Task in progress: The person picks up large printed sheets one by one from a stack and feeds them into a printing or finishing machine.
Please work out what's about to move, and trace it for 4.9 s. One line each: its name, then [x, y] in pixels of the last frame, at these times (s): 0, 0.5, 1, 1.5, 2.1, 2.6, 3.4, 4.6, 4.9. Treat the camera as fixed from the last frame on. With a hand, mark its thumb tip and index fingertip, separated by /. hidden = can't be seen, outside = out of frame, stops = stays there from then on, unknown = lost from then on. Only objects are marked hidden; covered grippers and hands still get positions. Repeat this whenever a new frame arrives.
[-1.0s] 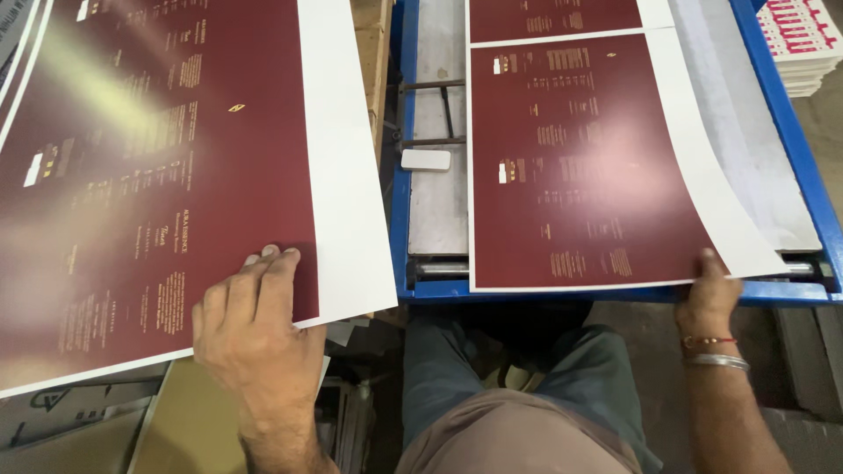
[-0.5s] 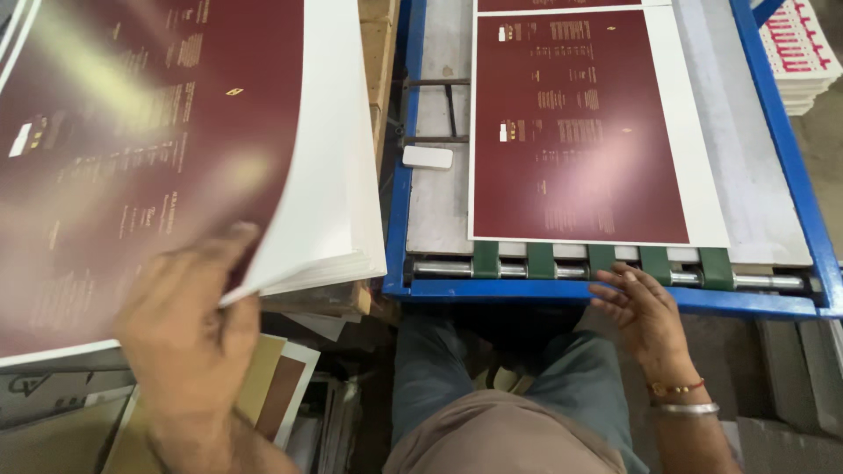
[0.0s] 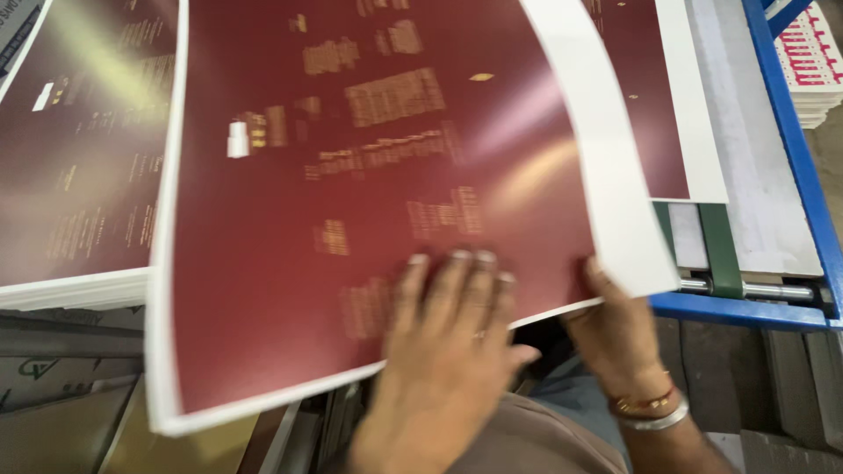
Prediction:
maroon printed sheet with white border: [389, 171] [620, 168] [646, 210] [634, 194] [609, 3] stops
maroon printed sheet with white border: [99, 138] [193, 112] [206, 113] [199, 114] [198, 117] [176, 111] [570, 163] [616, 183] [618, 136]
maroon printed sheet with white border: hidden hidden hidden hidden hidden [303, 201] [175, 123] [189, 121] [188, 121]
left hand: [523, 352]/[497, 277] [331, 253]/[297, 204] [315, 261]/[294, 212] [315, 266]/[295, 216] [313, 270]/[293, 210] [253, 200]/[251, 180] [348, 246]/[319, 188] [313, 242]/[295, 217] [311, 264]/[290, 223]
right hand: [602, 264]/[594, 243] [742, 283]/[749, 274] [756, 368]/[753, 360] [738, 312]/[740, 306] [694, 322]/[678, 318] [641, 292]/[620, 280] [737, 271]/[749, 259] [735, 298]/[731, 294] [677, 307]/[664, 304]

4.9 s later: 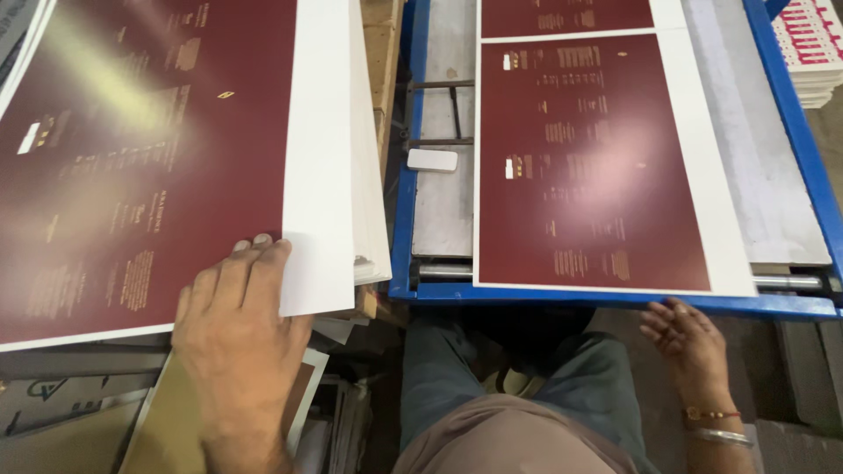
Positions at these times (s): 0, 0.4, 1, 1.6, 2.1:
maroon printed sheet with white border: [171, 155] [149, 166] [524, 196] [633, 218] [620, 242]
maroon printed sheet with white border: hidden [314, 203] [314, 203] [174, 146] [187, 131]
left hand: [301, 288]/[277, 249] [272, 267]/[265, 224] [418, 308]/[371, 244] [327, 257]/[307, 222] [325, 261]/[303, 221]
right hand: [681, 306]/[668, 302] [636, 296]/[610, 279] [702, 258]/[706, 242] [787, 348]/[795, 349] [785, 378]/[787, 371]

